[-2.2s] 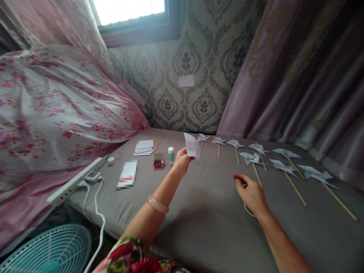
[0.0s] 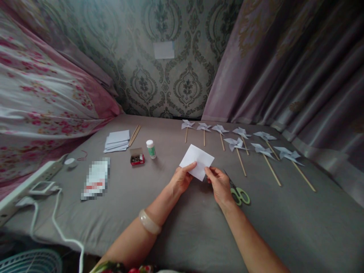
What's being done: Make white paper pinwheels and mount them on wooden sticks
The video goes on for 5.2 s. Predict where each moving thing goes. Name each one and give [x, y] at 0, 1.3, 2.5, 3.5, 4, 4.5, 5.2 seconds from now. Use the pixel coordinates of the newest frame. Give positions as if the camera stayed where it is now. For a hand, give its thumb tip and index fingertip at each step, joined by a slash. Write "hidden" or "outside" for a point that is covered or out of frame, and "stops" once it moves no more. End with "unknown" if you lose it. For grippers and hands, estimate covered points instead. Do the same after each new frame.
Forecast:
creased white paper square: [197, 162] [194, 154] [192, 147] [186, 145] [189, 147] stops
green-handled scissors: [236, 192] [235, 187] [228, 162] [204, 176] [201, 182] stops
left hand: [197, 162]/[196, 160] [197, 162]/[191, 166] [198, 159]/[192, 160] [189, 156]/[184, 160] [193, 158]/[188, 163] stops
right hand: [205, 167]/[205, 169] [242, 185]/[240, 186] [225, 170]/[222, 169] [199, 176]/[201, 185] [192, 186]/[201, 192] stops

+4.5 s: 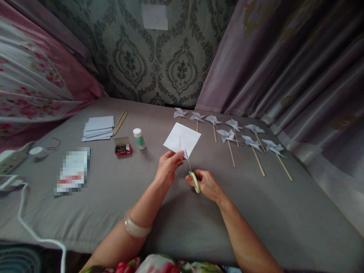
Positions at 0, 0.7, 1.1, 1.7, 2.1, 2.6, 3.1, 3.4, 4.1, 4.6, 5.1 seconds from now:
creased white paper square: [182, 140] [181, 140] [181, 139] [181, 140] [184, 141] [183, 141] [182, 142] [183, 141] [191, 147] [198, 156] [200, 153]
green-handled scissors: [191, 174] [192, 173] [191, 173] [191, 173] [192, 172] [192, 171] [192, 171] [193, 171] [219, 155] stops
left hand: [185, 152]/[180, 156] [185, 151]/[180, 156] [185, 151]/[180, 156] [185, 153]/[183, 154] [187, 154]/[185, 154] [187, 153]/[185, 153] [187, 154]/[184, 153] [187, 153]/[183, 153] [186, 153]/[182, 155] [191, 156]/[189, 156] [191, 154]/[188, 156]
right hand: [183, 179]/[193, 184] [183, 178]/[193, 183] [183, 178]/[193, 183] [183, 178]/[193, 183] [184, 177]/[194, 182] [184, 176]/[194, 182] [184, 177]/[194, 183] [184, 177]/[193, 183] [209, 155]/[209, 161] [209, 157]/[213, 163] [210, 157]/[213, 165]

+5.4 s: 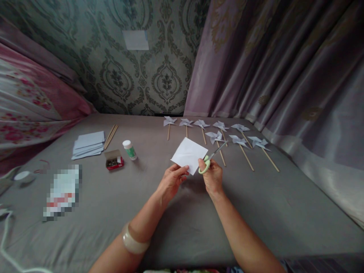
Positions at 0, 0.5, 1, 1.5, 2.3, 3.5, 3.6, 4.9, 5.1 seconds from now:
creased white paper square: [189, 155] [180, 149] [166, 147] [168, 147] [169, 147] [168, 146] [167, 147] [173, 147] [173, 147]
green-handled scissors: [209, 159] [202, 161] [187, 175] stops
left hand: [191, 167]/[187, 166] [182, 161]/[180, 162] [173, 156]/[168, 161] [174, 157]/[170, 159] [174, 157]/[170, 160] [173, 157]/[170, 157] [173, 157]/[170, 155] [177, 159]/[174, 155] [177, 159]/[174, 155]
right hand: [199, 160]/[203, 166] [193, 162]/[198, 169] [180, 180]/[187, 183] [178, 184]/[189, 187] [178, 183]/[189, 187] [177, 183]/[188, 187] stops

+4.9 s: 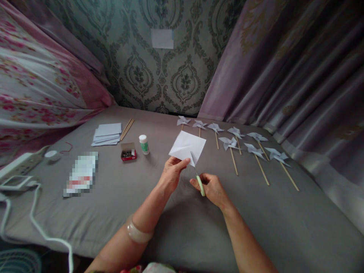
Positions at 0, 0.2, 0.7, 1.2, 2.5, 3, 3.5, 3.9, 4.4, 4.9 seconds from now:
creased white paper square: [188, 147] [188, 147] [187, 146] [189, 148] [193, 156] [199, 163] [200, 163] [202, 159] [202, 156] [190, 148]
green-handled scissors: [198, 178] [199, 178] [198, 177] [198, 177] [223, 161] [223, 163] [222, 165] [223, 165] [222, 166] [211, 163]
left hand: [191, 160]/[187, 155] [191, 160]/[187, 155] [191, 160]/[187, 154] [191, 159]/[186, 154] [193, 164]/[192, 162] [194, 166]/[191, 164] unknown
right hand: [189, 180]/[198, 187] [189, 181]/[198, 187] [189, 180]/[198, 187] [189, 181]/[198, 188] [212, 162]/[212, 168] [211, 165]/[214, 169] [210, 167]/[216, 172] [212, 164]/[216, 171] [212, 163]/[214, 169] [203, 161]/[205, 169]

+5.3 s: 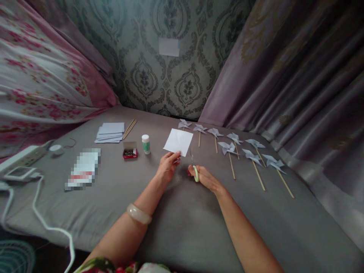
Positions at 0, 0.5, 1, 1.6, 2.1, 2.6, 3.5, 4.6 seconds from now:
right hand: [187, 167]/[189, 176] [185, 175]/[188, 182] [184, 177]/[189, 184] [184, 177]/[190, 183] [183, 177]/[190, 183] [183, 176]/[191, 183] stops

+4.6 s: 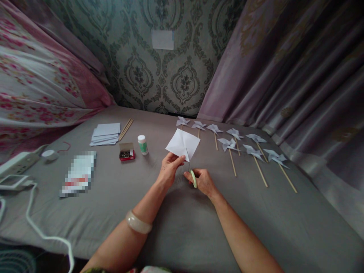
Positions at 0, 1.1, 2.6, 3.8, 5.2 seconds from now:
creased white paper square: [183, 144] [182, 143] [172, 139] [191, 157] [176, 141]
green-handled scissors: [192, 173] [192, 173] [190, 172] [209, 162] [191, 172]
left hand: [186, 157]/[183, 154] [186, 156]/[183, 153] [178, 152]/[174, 151] [185, 157]/[183, 156] [180, 153]/[177, 153]
right hand: [183, 175]/[191, 181] [183, 174]/[191, 182] [183, 176]/[191, 181] [201, 161]/[204, 166] [183, 174]/[189, 179]

